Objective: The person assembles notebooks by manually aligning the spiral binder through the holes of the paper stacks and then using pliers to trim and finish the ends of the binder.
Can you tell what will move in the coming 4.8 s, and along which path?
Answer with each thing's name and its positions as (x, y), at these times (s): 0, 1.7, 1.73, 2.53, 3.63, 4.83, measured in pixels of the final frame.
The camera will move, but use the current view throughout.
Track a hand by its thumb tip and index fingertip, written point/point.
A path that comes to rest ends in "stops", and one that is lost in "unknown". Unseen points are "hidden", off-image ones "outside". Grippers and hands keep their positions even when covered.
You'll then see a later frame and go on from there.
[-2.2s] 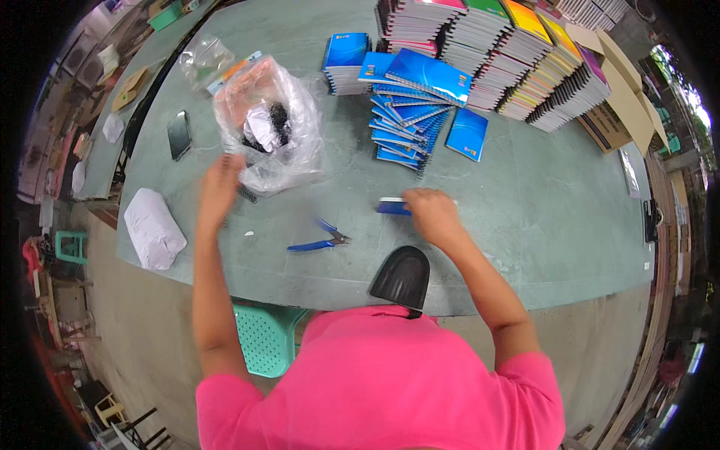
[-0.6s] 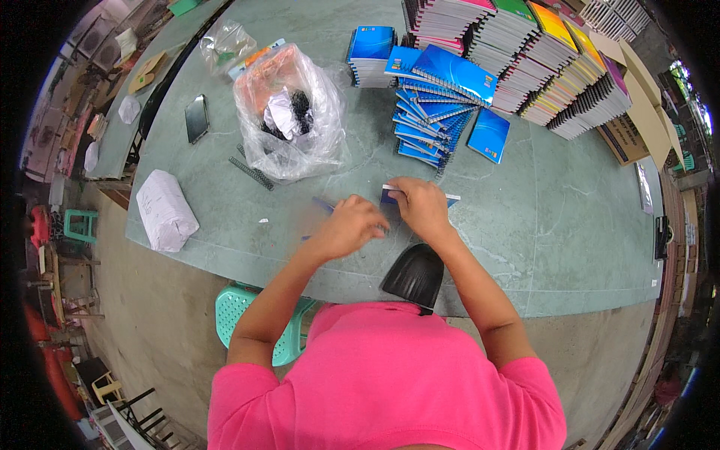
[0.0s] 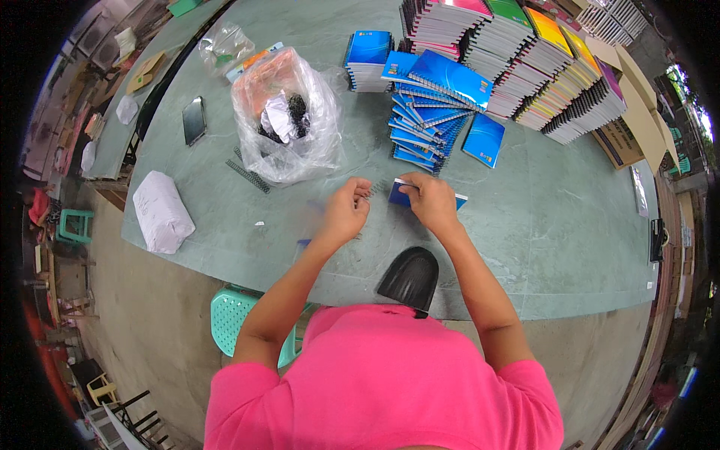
small blue notebook: (425, 197) (422, 209) (422, 208) (425, 202) (437, 205) (423, 208)
black rubber pad: (408, 278) (408, 278) (408, 278) (408, 278) (412, 211) (421, 259)
black spiral coil: (375, 189) hidden hidden hidden (398, 169) (419, 203)
left hand: (365, 199)/(369, 184) (391, 208)/(388, 196) (394, 220)/(390, 208) (386, 199)/(375, 185) (412, 199)/(424, 186) (432, 248)/(438, 234)
right hand: (407, 188)/(406, 181) (395, 205)/(394, 195) (395, 203)/(394, 193) (412, 200)/(405, 186) (444, 209)/(443, 201) (442, 220)/(439, 208)

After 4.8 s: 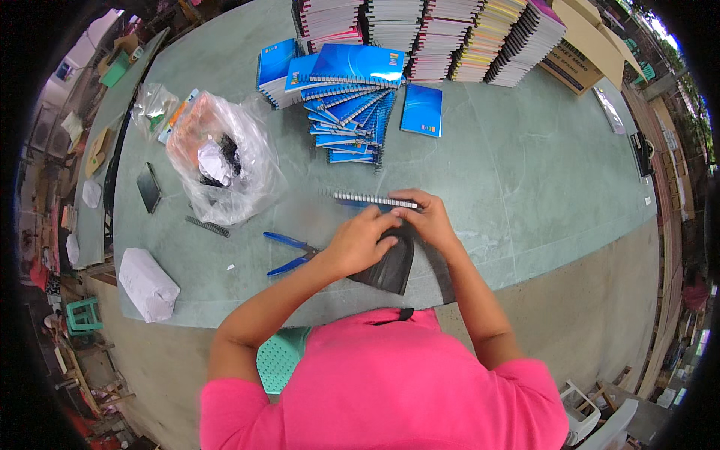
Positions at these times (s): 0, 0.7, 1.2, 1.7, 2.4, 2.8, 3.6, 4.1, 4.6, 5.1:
small blue notebook: (377, 205) (376, 202) (380, 207) (398, 212) (391, 216) (447, 216) (368, 68) (356, 54) stops
small blue notebook: (422, 110) (422, 110) (422, 110) (422, 110) (422, 110) (422, 110) (422, 110) (425, 104) (457, 141) (389, 200)
black rubber pad: (385, 259) (371, 271) stops
black spiral coil: (371, 200) (364, 192) (359, 195) (399, 196) (388, 195) (456, 183) (373, 42) (356, 72) stops
black spiral coil: (207, 226) (207, 226) (207, 226) (207, 226) (207, 226) (207, 226) (207, 226) (207, 226) (207, 226) (216, 239)
left hand: (394, 244)/(396, 227) (411, 213)/(416, 197) (410, 205)/(416, 189) (406, 211)/(407, 187) (401, 204)/(399, 192) (409, 198)/(424, 161) (351, 39)/(357, 23) (348, 110)/(347, 94) (192, 213)/(189, 206) (232, 249)/(228, 240)
right hand: (400, 210)/(394, 199) (411, 207)/(409, 200) (411, 205)/(410, 200) (407, 205)/(406, 196) (400, 205)/(399, 199) (421, 166)/(402, 166) (416, 61)/(398, 72) (405, 128)/(407, 110) (478, 159)/(475, 145) (410, 203)/(408, 191)

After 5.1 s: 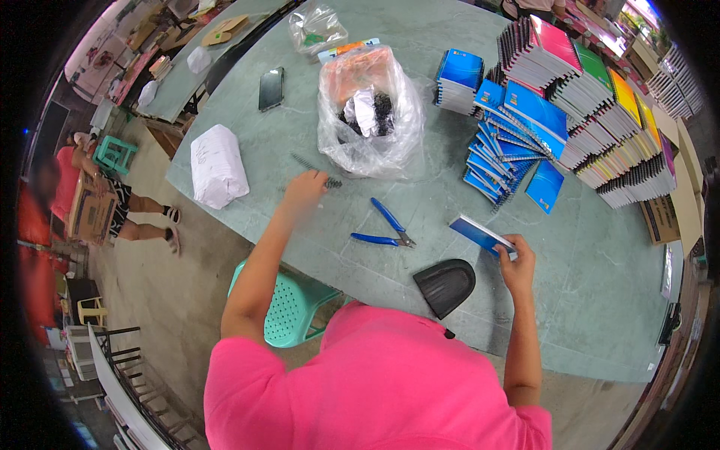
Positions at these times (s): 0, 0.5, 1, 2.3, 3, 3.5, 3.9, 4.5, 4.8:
black rubber pad: (446, 287) (446, 287) (446, 287) (446, 287) (446, 287) (451, 286) (462, 211) (469, 244) (479, 253)
black spiral coil: (316, 172) (320, 178) (318, 175) (439, 210) (444, 209) (423, 196) (438, 199) (468, 206) (498, 218)
left hand: (324, 190)/(325, 180) (334, 190)/(328, 187) (335, 187)/(334, 190) (440, 211)/(438, 210) (439, 216)/(433, 208) (449, 269)/(464, 247) (448, 205)/(460, 186) (467, 229)/(486, 218) (481, 236)/(499, 227)
right hand: (500, 249)/(504, 240) (468, 226)/(470, 217) (463, 223)/(465, 217) (459, 220)/(458, 211) (454, 217)/(459, 210) (480, 226)/(484, 217) (496, 231)/(497, 224) (491, 243)/(495, 235) (490, 253)/(492, 243)

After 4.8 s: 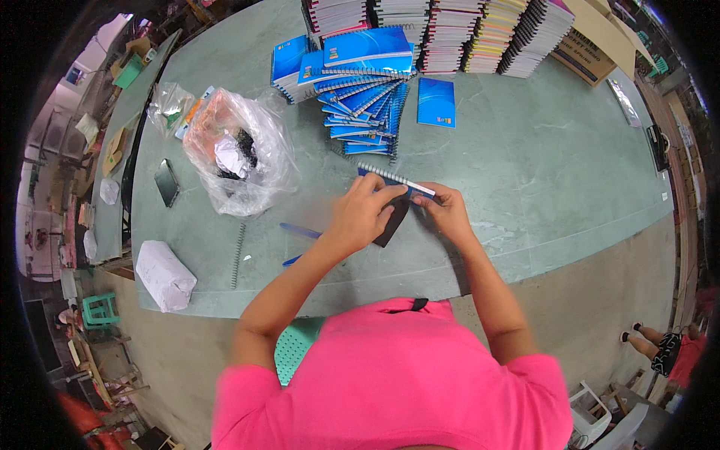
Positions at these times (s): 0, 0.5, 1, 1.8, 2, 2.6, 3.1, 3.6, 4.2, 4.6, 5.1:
small blue notebook: (397, 188) (384, 189) (394, 196) (377, 193) (377, 195) (372, 108) (352, 51) stops
small blue notebook: (436, 102) (436, 102) (436, 102) (436, 102) (436, 102) (436, 102) (436, 102) (436, 102) (436, 102) (440, 100) (481, 237)
black rubber pad: (386, 219) (397, 234) (380, 268) stops
black spiral coil: (385, 174) (371, 179) (382, 192) (366, 186) (363, 194) (375, 107) (350, 68) stops
left hand: (386, 198)/(397, 180) (400, 224)/(404, 207) (391, 198)/(392, 183) (419, 204)/(422, 193) (418, 202)/(417, 195) (358, 127)/(359, 103) (384, 186)/(390, 175) outside (310, 317)/(302, 308) (224, 236)/(215, 236) (235, 249)/(227, 249)
right hand: (416, 204)/(413, 193) (409, 202)/(403, 193) (408, 198)/(404, 189) (416, 200)/(411, 195) (414, 201)/(413, 196) (483, 219)/(488, 203) outside outside (449, 86)/(451, 90) (424, 109)/(436, 89) (458, 278)/(468, 237)

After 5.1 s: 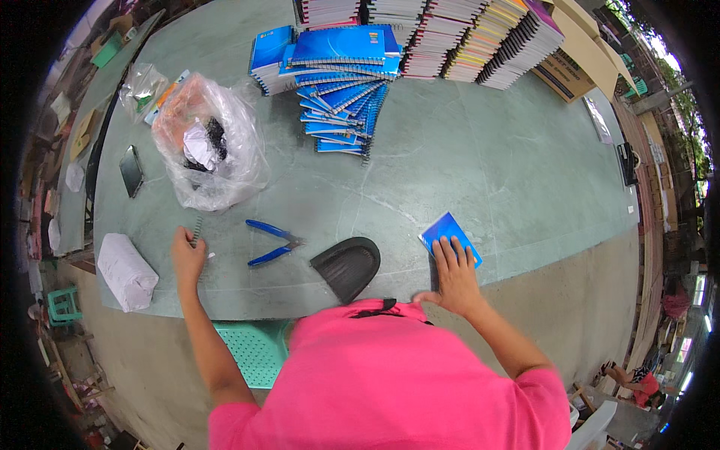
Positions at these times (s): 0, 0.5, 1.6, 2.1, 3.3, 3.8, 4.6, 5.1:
small blue notebook: (450, 242) (463, 227) (368, 190) (364, 196) (372, 188) (381, 191) (367, 188) (367, 190)
black rubber pad: (347, 268) (347, 268) (347, 268) (347, 268) (319, 176) (340, 186) (347, 259) (181, 234)
black spiral coil: (196, 234) hidden (320, 188) (314, 192) hidden (379, 185) (347, 178) (343, 180)
left hand: (198, 241)/(190, 241) (219, 202)/(224, 187) (327, 196)/(322, 186) (316, 205)/(309, 196) (322, 184)/(331, 161) (346, 185)/(352, 163) (371, 237)/(374, 220) (398, 206)/(403, 192)
right hand: (426, 281)/(438, 241) (482, 242)/(472, 221) (345, 189)/(341, 183) (335, 194)/(332, 182) (387, 189)/(386, 180) (387, 197)/(387, 187) (386, 197)/(384, 184) (388, 204)/(383, 196)

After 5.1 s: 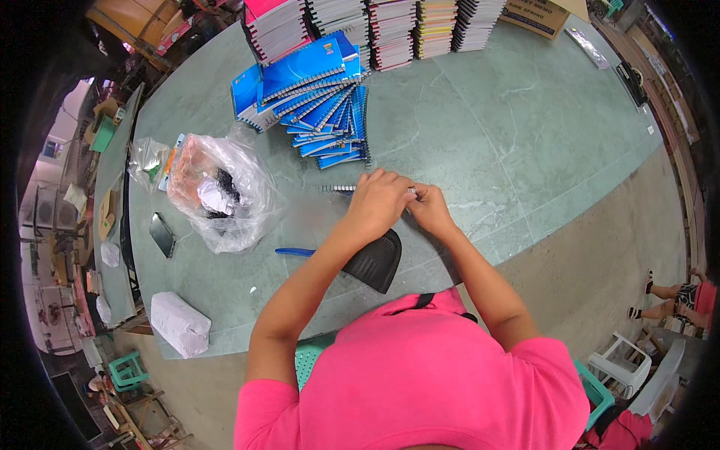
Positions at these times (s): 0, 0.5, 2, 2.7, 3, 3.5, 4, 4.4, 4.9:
small blue notebook: (377, 191) (373, 193) (385, 188) (310, 67) (308, 67) (324, 60) (326, 72) (328, 79) (373, 79)
black spiral coil: (351, 189) (350, 189) (393, 161) (321, 83) (310, 85) (328, 81) (335, 90) (347, 91) (346, 68)
stack of blue spiral notebooks: (318, 106) (318, 106) (318, 106) (318, 106) (318, 106) (328, 88) (333, 93) (335, 99) (361, 99)
left hand: (407, 198)/(407, 183) (408, 196)/(410, 187) (358, 224)/(338, 202) (326, 77)/(315, 64) (246, 93)/(249, 102) (291, 65)/(281, 83) (308, 74)/(286, 66) (314, 62)/(303, 79) (323, 70)/(320, 91)
right hand: (401, 198)/(395, 192) (402, 196)/(398, 192) (407, 187)/(396, 185) (443, 146)/(432, 149) (393, 45)/(387, 71) (349, 48)/(344, 73) (363, 41)/(350, 68) (357, 53)/(349, 82) (382, 61)/(361, 86)

